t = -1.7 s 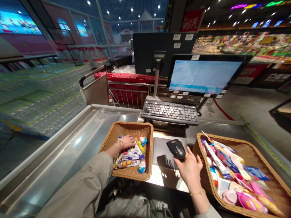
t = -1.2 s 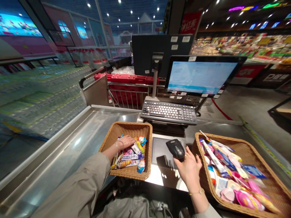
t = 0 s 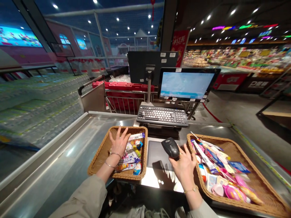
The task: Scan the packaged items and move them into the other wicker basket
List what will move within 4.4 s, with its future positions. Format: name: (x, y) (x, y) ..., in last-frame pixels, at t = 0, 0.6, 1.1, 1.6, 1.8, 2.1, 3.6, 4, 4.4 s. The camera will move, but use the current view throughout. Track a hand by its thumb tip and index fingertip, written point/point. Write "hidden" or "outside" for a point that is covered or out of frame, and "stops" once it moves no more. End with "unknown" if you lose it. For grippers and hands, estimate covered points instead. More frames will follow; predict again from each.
black handheld barcode scanner: (170, 148) (170, 147) (171, 148) (171, 148) (170, 148) (171, 148) (213, 160) (235, 169) (250, 175)
white and blue snack packet: (135, 137) (155, 135) (161, 135) (162, 135) (163, 135) (163, 135) (193, 141) (203, 145) (211, 152)
left hand: (126, 139)/(132, 135) (147, 137)/(149, 133) (154, 137)/(155, 132) (155, 137)/(157, 132) (155, 137)/(157, 132) (156, 136)/(157, 131) (187, 141)/(190, 136) (196, 143)/(200, 141) (206, 148)/(210, 147)
right hand: (172, 156)/(172, 150) (173, 156)/(172, 150) (174, 157)/(174, 150) (174, 158)/(173, 151) (174, 157)/(173, 151) (174, 157)/(172, 151) (211, 165)/(215, 162) (231, 173)/(234, 173) (243, 178)/(247, 181)

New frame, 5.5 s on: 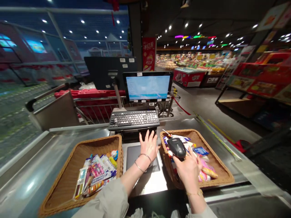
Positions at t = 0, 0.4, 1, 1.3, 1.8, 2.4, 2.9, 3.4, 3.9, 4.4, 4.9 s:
black handheld barcode scanner: (177, 148) (153, 147) (136, 149) (135, 148) (137, 150) (136, 148) (141, 151) (142, 153) (142, 154) (140, 156) (141, 157)
blue and white candy egg: (115, 155) (115, 155) (115, 155) (115, 155) (112, 153) (108, 150) (115, 155) (117, 153) (118, 152) (120, 148) (129, 143)
left hand: (159, 145)/(158, 135) (137, 153)/(135, 142) (112, 158)/(113, 148) (114, 156)/(119, 151) (118, 155)/(120, 154) (110, 155)/(108, 146) (116, 161)/(114, 152) (115, 159)/(117, 149) (113, 157)/(117, 149) (116, 153)/(119, 144) (126, 149)/(126, 140)
right hand: (175, 153)/(177, 153) (153, 154)/(155, 152) (135, 155)/(138, 154) (134, 155)/(137, 154) (137, 156)/(139, 154) (136, 156)/(138, 154) (142, 158)/(143, 155) (143, 161)/(145, 156) (143, 163)/(144, 159) (143, 166)/(142, 160) (145, 167)/(143, 160)

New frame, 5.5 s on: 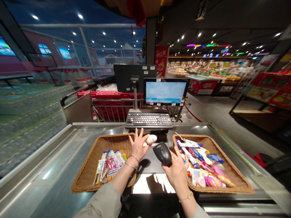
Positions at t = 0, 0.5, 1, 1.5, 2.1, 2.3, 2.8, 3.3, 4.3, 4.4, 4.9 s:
black handheld barcode scanner: (162, 153) (162, 152) (162, 152) (166, 150) (178, 150) (182, 151) (199, 156) (216, 163) (231, 169) (230, 168) (210, 159)
blue and white candy egg: (151, 139) (152, 139) (152, 138) (154, 136) (163, 136) (167, 137) (180, 141) (190, 145) (199, 147) stops
left hand: (148, 144)/(149, 136) (148, 144)/(149, 135) (149, 143)/(149, 134) (152, 140)/(152, 132) (162, 140)/(162, 132) (166, 141)/(167, 132) (180, 144)/(181, 136) (191, 149)/(192, 141) (200, 149)/(203, 143) (200, 148)/(202, 141) (189, 146)/(189, 136)
right hand: (166, 162)/(163, 157) (165, 161)/(163, 156) (166, 161)/(163, 156) (169, 158)/(168, 151) (178, 157)/(179, 150) (182, 157)/(184, 152) (198, 162)/(201, 158) (213, 168)/(218, 166) (230, 174)/(230, 173) (229, 173)/(229, 172) (208, 163)/(211, 162)

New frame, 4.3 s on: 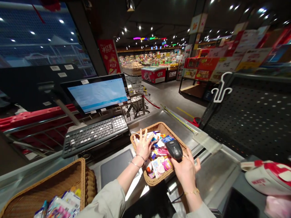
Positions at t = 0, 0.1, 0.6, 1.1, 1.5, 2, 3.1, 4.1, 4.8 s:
black handheld barcode scanner: (174, 150) (173, 150) (159, 149) (131, 155) (111, 164) (99, 175) stops
yellow candy stick pack: (78, 193) (78, 193) (78, 193) (78, 193) (78, 193) (78, 193) (78, 193) (76, 193) (65, 186)
left hand: (152, 143)/(153, 135) (152, 142)/(152, 134) (141, 146)/(139, 136) unknown
right hand: (174, 156)/(175, 153) (173, 155)/(175, 153) (157, 156)/(161, 152) (131, 163)/(134, 157) (112, 174)/(116, 168) (101, 184)/(103, 179) stops

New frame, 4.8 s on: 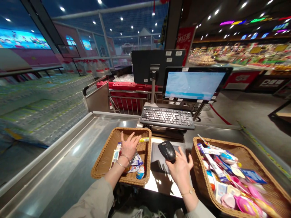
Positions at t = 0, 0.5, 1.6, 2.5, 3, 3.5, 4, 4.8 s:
black handheld barcode scanner: (167, 151) (171, 152) (172, 154) (179, 156) (203, 163) (223, 170) (251, 180) (283, 199)
yellow candy stick pack: (144, 140) (152, 139) (158, 139) (164, 138) (181, 140) (196, 144) (211, 149) (228, 154)
left hand: (139, 142)/(142, 137) (148, 142)/(150, 137) (155, 142)/(157, 137) (160, 141)/(162, 136) (178, 143)/(180, 138) (195, 147)/(197, 143) (213, 152)/(215, 148) (231, 160)/(231, 159)
right hand: (169, 159)/(168, 155) (174, 161)/(172, 156) (176, 163)/(174, 158) (184, 165)/(181, 158) (204, 172)/(204, 164) (222, 178)/(224, 174) (249, 188)/(249, 185) (280, 207)/(282, 205)

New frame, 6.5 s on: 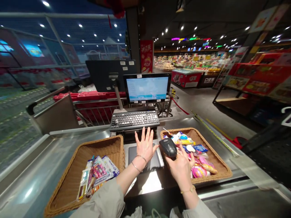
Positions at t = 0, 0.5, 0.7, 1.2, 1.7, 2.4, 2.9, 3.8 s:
black handheld barcode scanner: (168, 148) (145, 149) (140, 151) (132, 156) (130, 158) (132, 157) (133, 157) (134, 156)
orange wrapped candy on a stick: (96, 188) (96, 188) (96, 188) (96, 188) (96, 188) (98, 189) (100, 182) (110, 151)
left hand: (158, 144)/(154, 131) (135, 151)/(128, 138) (127, 153)/(120, 142) (106, 161)/(101, 151) (99, 174)/(98, 168) (101, 191)/(96, 189) (102, 185)/(97, 183) (112, 148)/(112, 151)
right hand: (167, 154)/(169, 151) (147, 157)/(147, 153) (142, 158)/(142, 156) (134, 163)/(135, 162) (131, 165)/(132, 164) (134, 164)/(135, 164) (135, 164)/(136, 164) (138, 163)/(137, 160)

